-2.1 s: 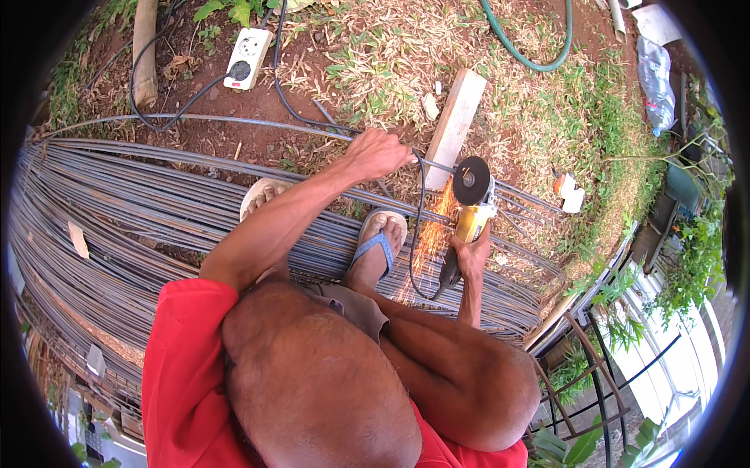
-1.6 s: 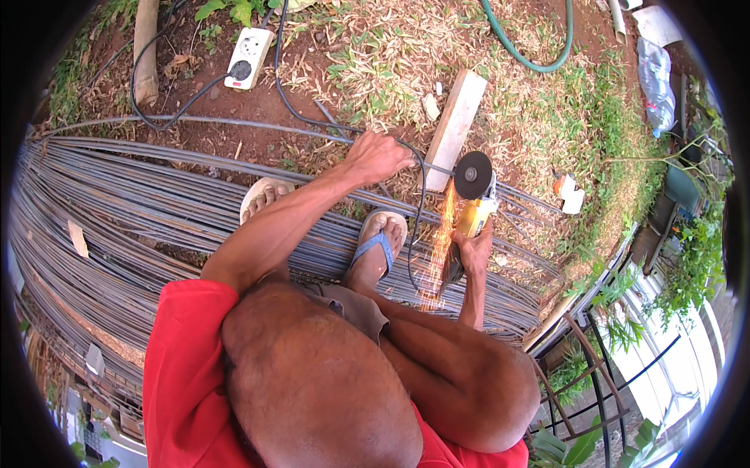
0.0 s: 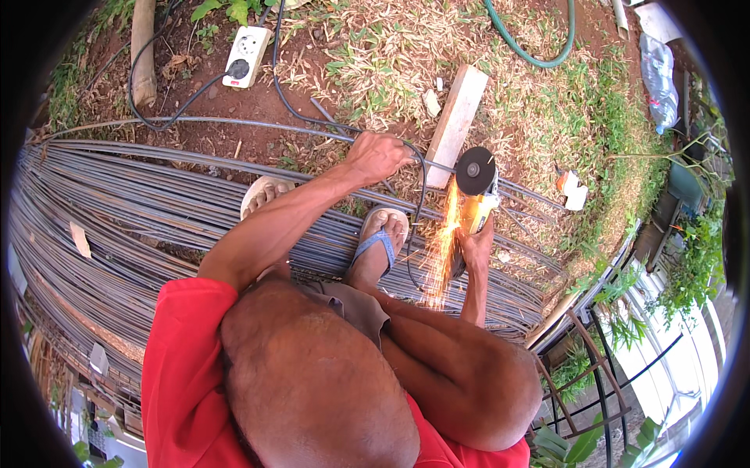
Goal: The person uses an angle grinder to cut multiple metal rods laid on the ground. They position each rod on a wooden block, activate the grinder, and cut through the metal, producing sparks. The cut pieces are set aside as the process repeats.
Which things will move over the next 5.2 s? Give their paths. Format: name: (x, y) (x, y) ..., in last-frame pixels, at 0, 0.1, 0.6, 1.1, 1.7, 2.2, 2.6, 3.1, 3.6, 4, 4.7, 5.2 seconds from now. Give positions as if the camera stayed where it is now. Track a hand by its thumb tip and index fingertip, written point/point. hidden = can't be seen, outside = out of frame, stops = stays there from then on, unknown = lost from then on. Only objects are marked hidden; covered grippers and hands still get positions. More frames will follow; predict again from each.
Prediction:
yellow angle grinder: (475, 212) (474, 207) (481, 221) (497, 253) (498, 259) (492, 260) (487, 257) (487, 265) (480, 259) (479, 255) (461, 226) (453, 214)
long metal rod: (281, 128) (281, 125) (286, 130) (322, 133) (359, 144) (310, 136) (330, 142) (304, 133) (325, 134) (317, 132) (299, 131) (294, 130)
left hand: (409, 162)/(406, 154) (406, 159)/(403, 151) (401, 161)/(399, 149) (306, 138)/(304, 129) (348, 150)/(346, 137) (361, 147)/(352, 140) (399, 161)/(390, 153) (354, 144)/(352, 137) (379, 145)/(389, 138) (378, 146)/(390, 139) (382, 149)/(381, 141) (384, 153)/(381, 145)
right hand: (455, 228)/(480, 206) (453, 224)/(474, 202) (461, 231)/(478, 215) (479, 256)/(483, 246) (481, 262)/(484, 251) (475, 262)/(480, 251) (471, 261)/(477, 250) (472, 268)/(478, 257) (465, 262)/(473, 250) (464, 260)/(474, 248) (443, 239)/(468, 222) (436, 231)/(462, 214)

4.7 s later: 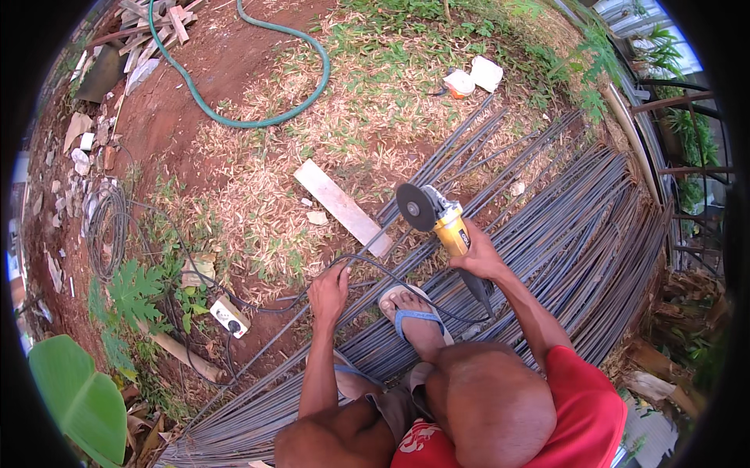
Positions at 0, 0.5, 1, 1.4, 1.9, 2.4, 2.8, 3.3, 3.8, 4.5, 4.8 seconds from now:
yellow angle grinder: (451, 235) (436, 236) (434, 235) (437, 233) (439, 229) (453, 233) (448, 219) (448, 222) (451, 225) (452, 228) (446, 216)
left hand: (346, 269)/(342, 264) (349, 269)/(345, 266) (348, 269)/(345, 268) (350, 269)/(347, 268) (353, 268)/(349, 269) (358, 264)/(356, 265) (359, 263)/(355, 269) (362, 261)/(359, 266) stops
right hand: (450, 261)/(454, 223) (439, 262)/(444, 226) (439, 261)/(443, 226) (441, 260)/(445, 225) (443, 257)/(444, 224) (456, 259)/(453, 227) (455, 244)/(450, 212) (451, 248)/(448, 216) (454, 252)/(450, 219) (455, 253)/(451, 221) (450, 244)/(448, 214)

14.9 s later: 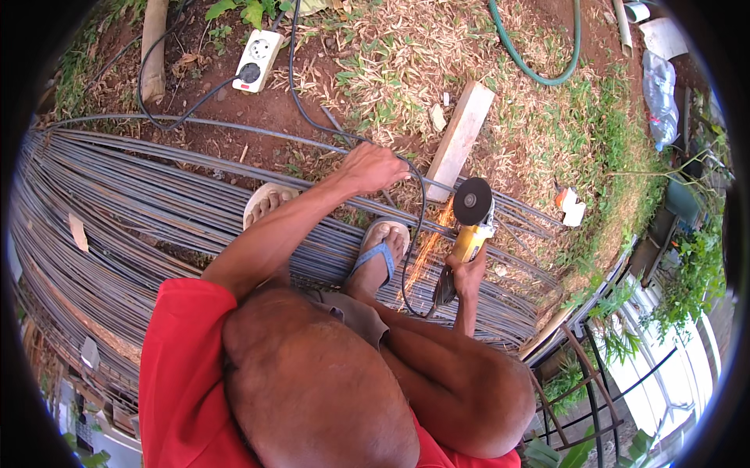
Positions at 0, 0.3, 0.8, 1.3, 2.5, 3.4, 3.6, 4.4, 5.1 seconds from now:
yellow angle grinder: (469, 240) (472, 232) (471, 236) (472, 235) (473, 232) (468, 245) (467, 243) (513, 214) (512, 209)
long metal rod: (291, 139) (288, 140) (289, 139) (288, 139) (289, 138) (288, 142) (288, 138) (304, 148) (308, 141)
right hand: (450, 254)/(468, 237) (453, 249)/(472, 230) (450, 252)/(470, 235) (452, 252)/(471, 235) (455, 250)/(471, 229) (450, 262)/(467, 242) (448, 261)/(464, 241) (497, 223)/(511, 209) (499, 221)/(514, 202)

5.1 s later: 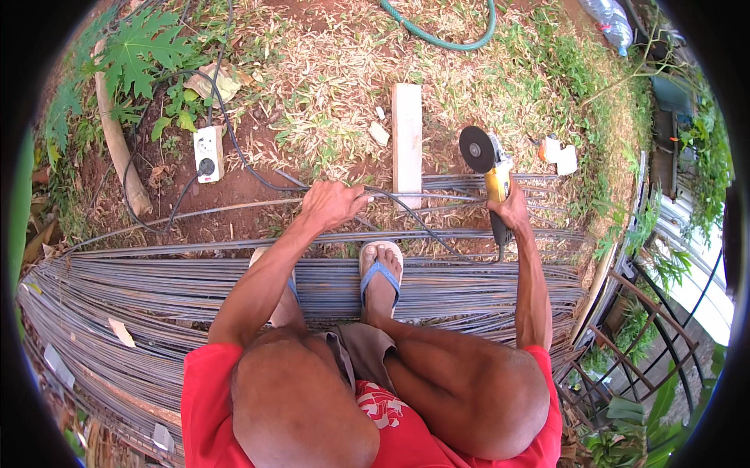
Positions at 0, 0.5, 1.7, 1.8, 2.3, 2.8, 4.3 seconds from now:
yellow angle grinder: (498, 185) (497, 236) (518, 193) (519, 195) (543, 231) (530, 273) (513, 294)
long metal rod: (275, 202) (282, 208) (275, 213) (277, 213) (264, 214) (280, 203) (280, 203)
short metal rod piece: (480, 200) (476, 244) (497, 206) (498, 210) (501, 206) (501, 206) (503, 214)
left hand: (369, 199)/(354, 196) (370, 201)/(354, 200) (367, 208)/(357, 202) (366, 208)/(356, 202) (348, 212)/(339, 202) (467, 130)/(454, 113) (509, 216)/(514, 211)
right hand: (488, 202)/(498, 177) (483, 260)/(495, 233) (516, 212)/(524, 182) (517, 214)/(525, 185) (528, 240)/(532, 228) (515, 275)/(517, 263) (500, 295)/(501, 283)

